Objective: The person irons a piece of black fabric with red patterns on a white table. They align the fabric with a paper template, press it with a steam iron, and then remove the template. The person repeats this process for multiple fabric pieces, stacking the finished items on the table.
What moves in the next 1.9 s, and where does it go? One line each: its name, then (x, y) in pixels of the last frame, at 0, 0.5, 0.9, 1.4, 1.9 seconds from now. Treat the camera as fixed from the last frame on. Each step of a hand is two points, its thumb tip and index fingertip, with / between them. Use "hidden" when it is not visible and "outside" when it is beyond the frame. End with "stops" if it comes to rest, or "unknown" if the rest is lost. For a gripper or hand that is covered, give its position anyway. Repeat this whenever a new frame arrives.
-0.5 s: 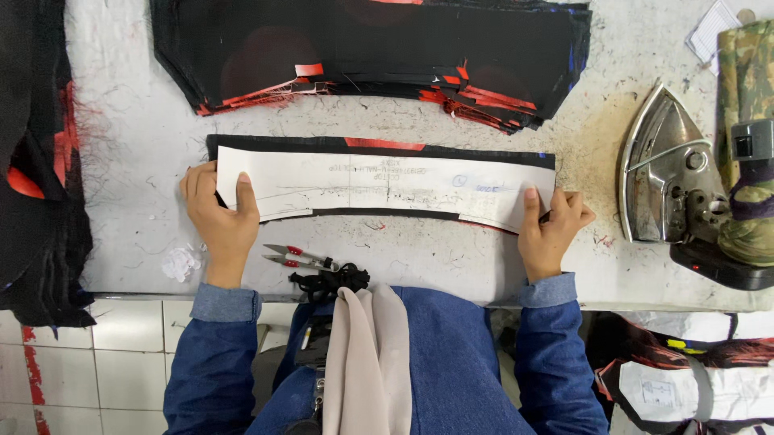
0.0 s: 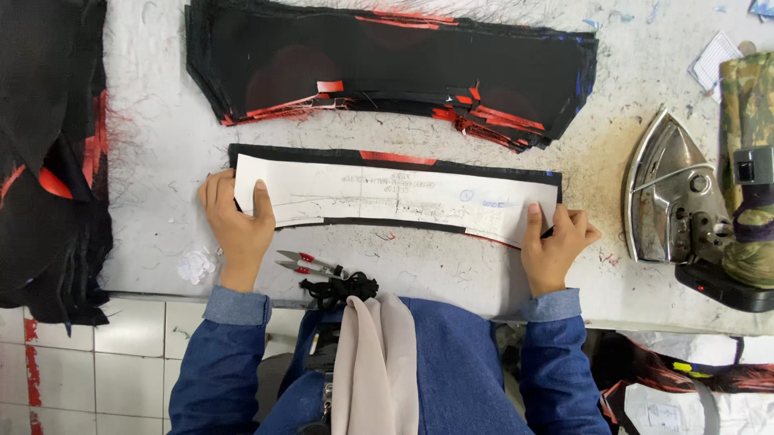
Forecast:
left hand: (257, 182)/(247, 194) (256, 184)/(246, 192) (257, 183)/(247, 193) (212, 207)/(188, 178) (298, 239)/(285, 209)
right hand: (534, 203)/(543, 227) (531, 204)/(546, 221) (511, 243)/(520, 229) (488, 256)/(492, 235) (489, 255)/(493, 233)

